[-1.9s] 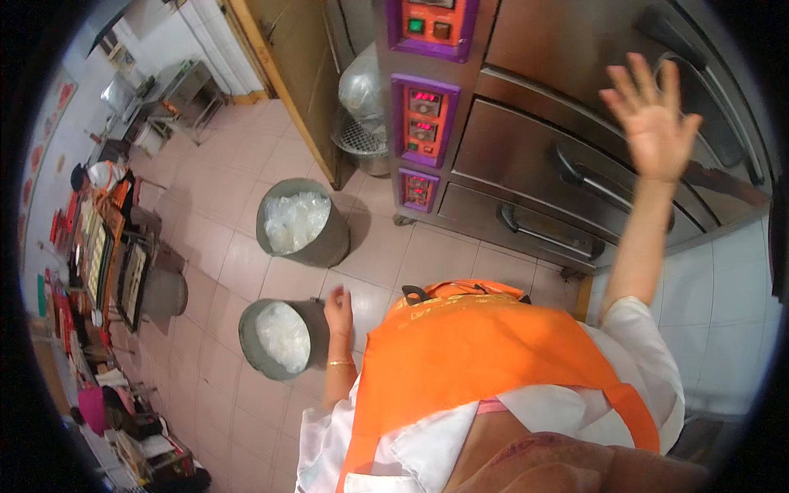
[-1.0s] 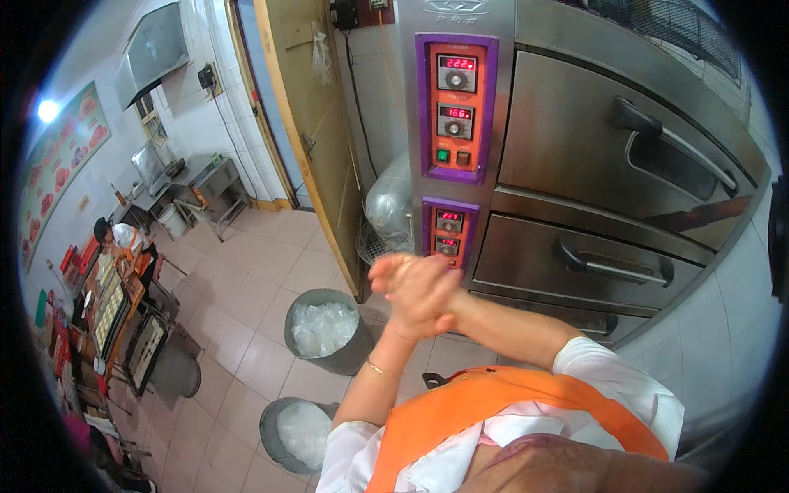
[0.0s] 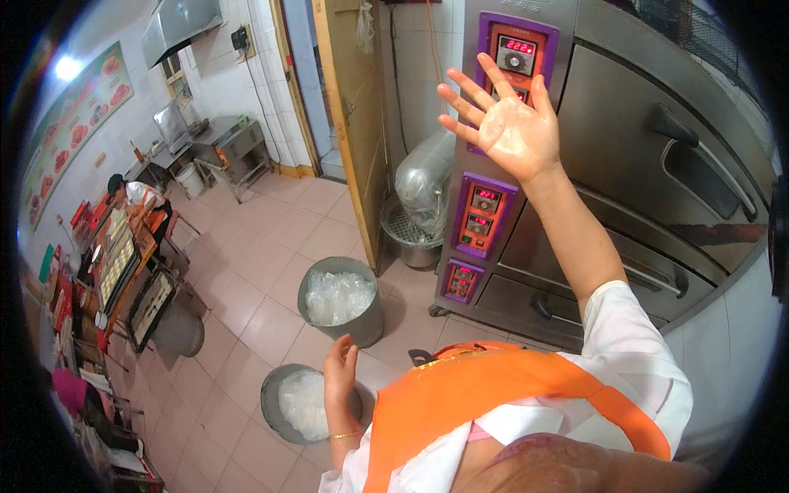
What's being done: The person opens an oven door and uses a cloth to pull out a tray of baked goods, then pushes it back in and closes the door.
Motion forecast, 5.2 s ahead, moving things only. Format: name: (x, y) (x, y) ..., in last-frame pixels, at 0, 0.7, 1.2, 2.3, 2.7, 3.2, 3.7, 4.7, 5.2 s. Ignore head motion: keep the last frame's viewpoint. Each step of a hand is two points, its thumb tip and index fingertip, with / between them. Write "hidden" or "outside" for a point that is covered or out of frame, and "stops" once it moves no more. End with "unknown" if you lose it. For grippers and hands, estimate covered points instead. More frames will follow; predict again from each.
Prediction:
left hand: (355, 346)/(350, 337) (321, 292)/(361, 277) (367, 315)/(358, 301) (345, 372)/(344, 368) (356, 364)/(356, 363) (350, 368)/(350, 369) (373, 346)/(370, 349) (385, 328)/(383, 333) (379, 332)/(378, 336)
right hand: (542, 74)/(482, 58) (386, 212)/(349, 221) (415, 295)/(398, 277) (493, 206)/(487, 158) (505, 193)/(487, 142) (503, 73)/(490, 31) outside (604, 2)/outside outside

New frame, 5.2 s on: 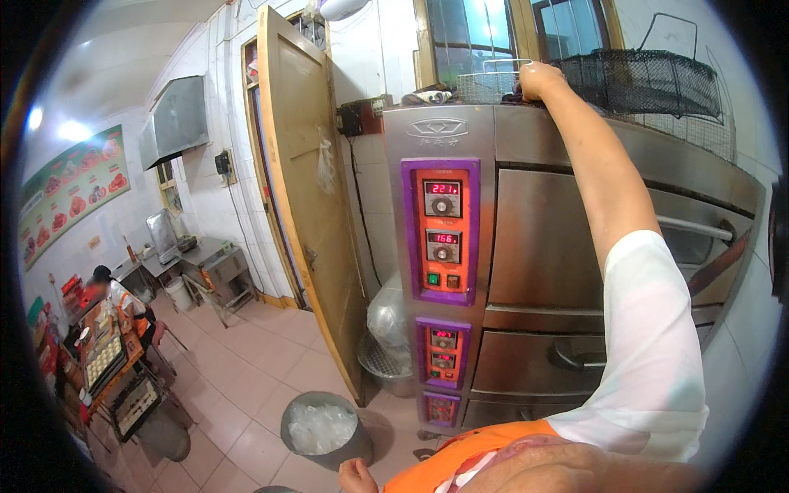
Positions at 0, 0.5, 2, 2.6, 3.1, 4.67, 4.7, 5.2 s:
steel oven door with window: (582, 240) (582, 240) (582, 240) (582, 240) (582, 240) (633, 331) (629, 338) (611, 353)
dark purple cloth: (515, 97) (520, 95) (392, 415) (412, 418) (404, 432) (404, 383) (406, 383) (447, 391)
dark purple cloth: hidden hidden (388, 405) (419, 406) (411, 420) (437, 351) (440, 350) (501, 332)
left hand: (356, 461)/(356, 464) (353, 461)/(355, 462) (344, 411)/(380, 394) (357, 421)/(391, 410) (364, 424)/(396, 417) (389, 394)/(409, 371) (391, 393)/(411, 370) (463, 361)/(467, 345)
right hand: (530, 96)/(533, 84) (534, 98)/(540, 87) (414, 399)/(408, 377) (450, 389)/(437, 387) (427, 406)/(431, 394) (627, 388)/(627, 391) (622, 394)/(622, 400) (597, 443)/(606, 419)

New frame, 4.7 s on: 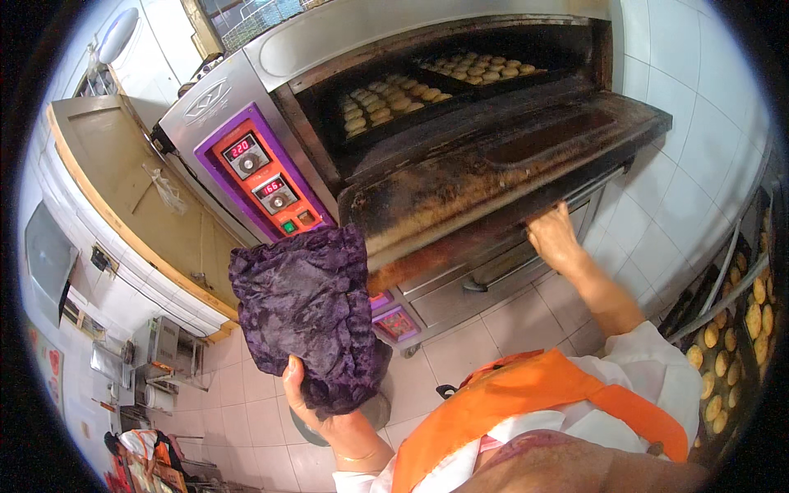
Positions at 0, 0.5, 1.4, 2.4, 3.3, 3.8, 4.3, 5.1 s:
steel oven door with window: (508, 175) (582, 223) stops
dark purple cloth: (314, 339) (351, 315) (390, 326) (310, 381) (301, 334) (298, 287) (366, 229) (293, 290)
dark purple cloth: (302, 298) (343, 247) (445, 221) (416, 112) (478, 153) (612, 82) (563, 142) (572, 250)
black baking tray of round pastries: (388, 101) (388, 101) (388, 101) (371, 107) (391, 148) (435, 168) (450, 160) (417, 222)
left hand: (287, 363)/(294, 331) (319, 298)/(324, 277) (369, 300)/(377, 268) (287, 412)/(291, 385) (278, 352)/(284, 327) (291, 298)/(276, 273) (381, 256)/(364, 237) (270, 295)/(276, 277)
right hand: (536, 229)/(539, 234) (537, 287)/(530, 262) (445, 175)/(436, 174) (432, 116)/(425, 98) (507, 160)/(493, 144) (621, 70)/(626, 72) (556, 123)/(565, 135) (572, 236)/(588, 244)

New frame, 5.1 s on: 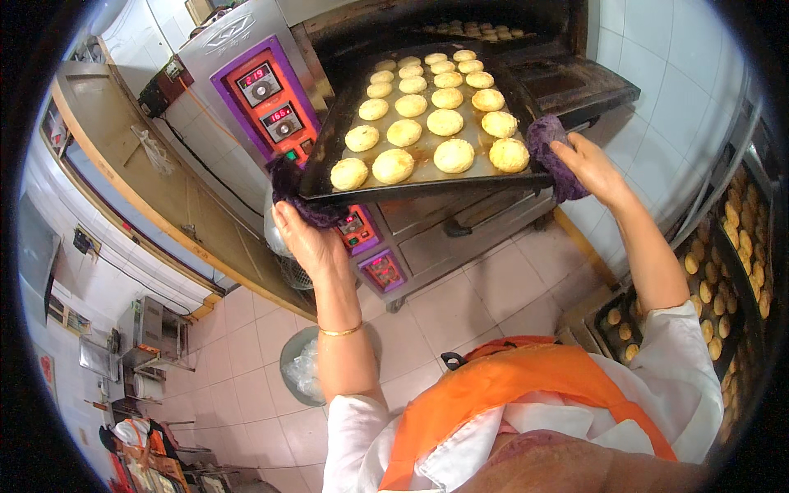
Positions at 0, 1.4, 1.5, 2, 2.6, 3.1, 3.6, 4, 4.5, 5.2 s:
dark purple cloth: (302, 197) (357, 260) (355, 264) (360, 267) (363, 193) (359, 123) (303, 248) (301, 326) (309, 377) (359, 403)
dark purple cloth: (555, 157) (567, 39) (549, 35) (519, 64) (617, 100) (643, 137) (639, 158) (565, 133) (442, 83) (370, 80)
black baking tray of round pastries: (425, 121) (439, 135) (438, 135) (427, 142) (483, 132) (494, 108) (499, 90) (458, 80) (398, 58) (382, 50)
left hand: (280, 202)/(284, 187) (335, 262)/(328, 238) (346, 267)/(328, 247) (351, 255)/(346, 242) (356, 174)/(366, 182) (360, 114)/(350, 119) (275, 235)/(280, 221) (274, 323)/(277, 311) (281, 383)/(283, 368) (331, 418)/(339, 398)
right hand: (554, 142)/(568, 154) (574, 36)/(579, 34) (554, 35)/(558, 32) (530, 66)/(531, 58) (618, 97)/(624, 95) (640, 119)/(652, 123) (635, 138)/(649, 149) (560, 110)/(561, 131) (431, 67)/(446, 73) (368, 74)/(384, 75)

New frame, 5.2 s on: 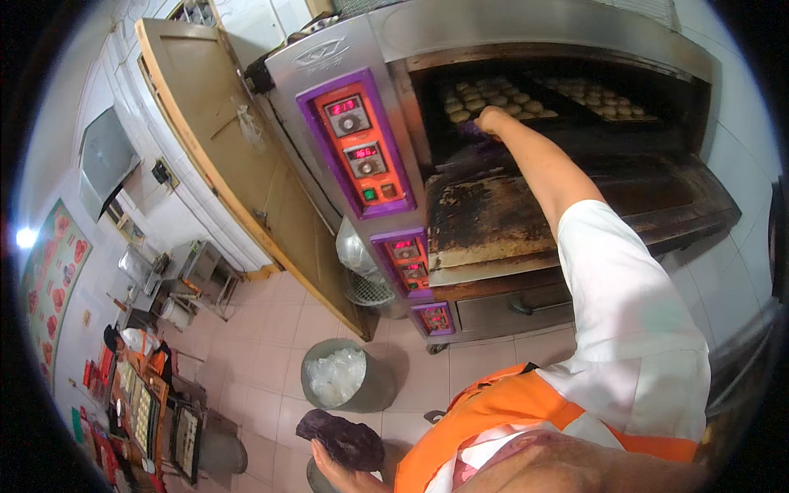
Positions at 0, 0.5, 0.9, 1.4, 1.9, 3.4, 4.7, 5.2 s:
dark purple cloth: (343, 439) (364, 400) (349, 395) (419, 388) (400, 354) (455, 356) (544, 198) (570, 198)
dark purple cloth: (473, 129) (583, 105) (615, 106) (605, 117) (635, 154) (732, 251) (640, 269) (755, 184)
black baking tray of round pastries: (598, 100) (598, 100) (598, 100) (592, 97) (631, 127) (655, 174) (642, 185) (649, 183)
left hand: (312, 440)/(329, 426) (331, 395)/(346, 382) (337, 373)/(351, 359) (390, 374)/(405, 356) (370, 351)/(394, 331) (429, 347)/(460, 332) (511, 157)/(536, 157) (586, 191)/(562, 190)
right hand: (473, 123)/(489, 128) (581, 96)/(594, 108) (618, 113)/(626, 113) (620, 135)/(619, 122) (647, 175)/(649, 163) (732, 242)/(733, 247) (651, 255)/(644, 260) (757, 186)/(759, 193)

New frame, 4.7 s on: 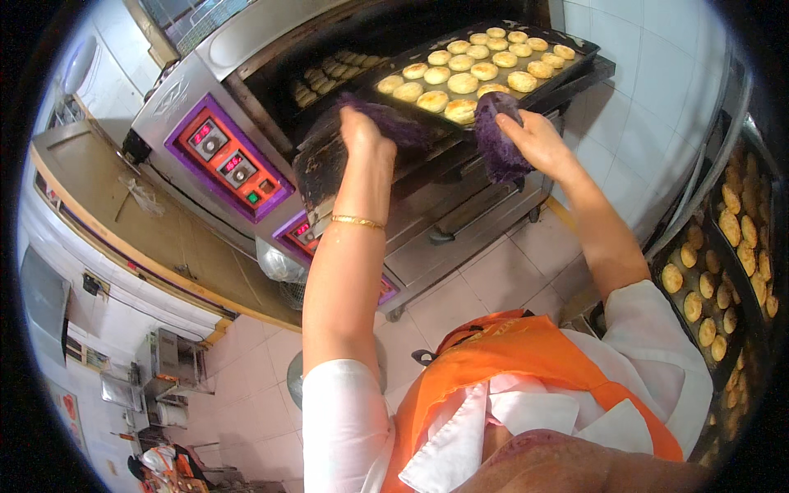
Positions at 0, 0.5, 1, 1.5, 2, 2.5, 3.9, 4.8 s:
dark purple cloth: (388, 123) (414, 114) (410, 118) (409, 120) (416, 97) (432, 48) (235, 204) (288, 343)
dark purple cloth: (499, 136) (610, 28) (583, 27) (600, 59) (652, 94) (671, 122) (522, 53) (440, 48)
black baking tray of round pastries: (481, 74) (499, 69) (496, 69) (499, 73) (514, 73) (534, 62) (457, 34) (426, 25)
left hand: (344, 104)/(368, 95) (425, 101)/(407, 112) (404, 103)/(399, 122) (407, 112)/(396, 129) (417, 90)/(403, 100) (425, 52)/(417, 49) (216, 200)/(219, 188) (262, 349)/(265, 338)
right hand: (500, 118)/(502, 128) (613, 28)/(620, 35) (594, 32)/(594, 33) (610, 58)/(611, 56) (654, 88)/(662, 89) (673, 113)/(677, 119) (514, 47)/(529, 48) (432, 38)/(447, 39)

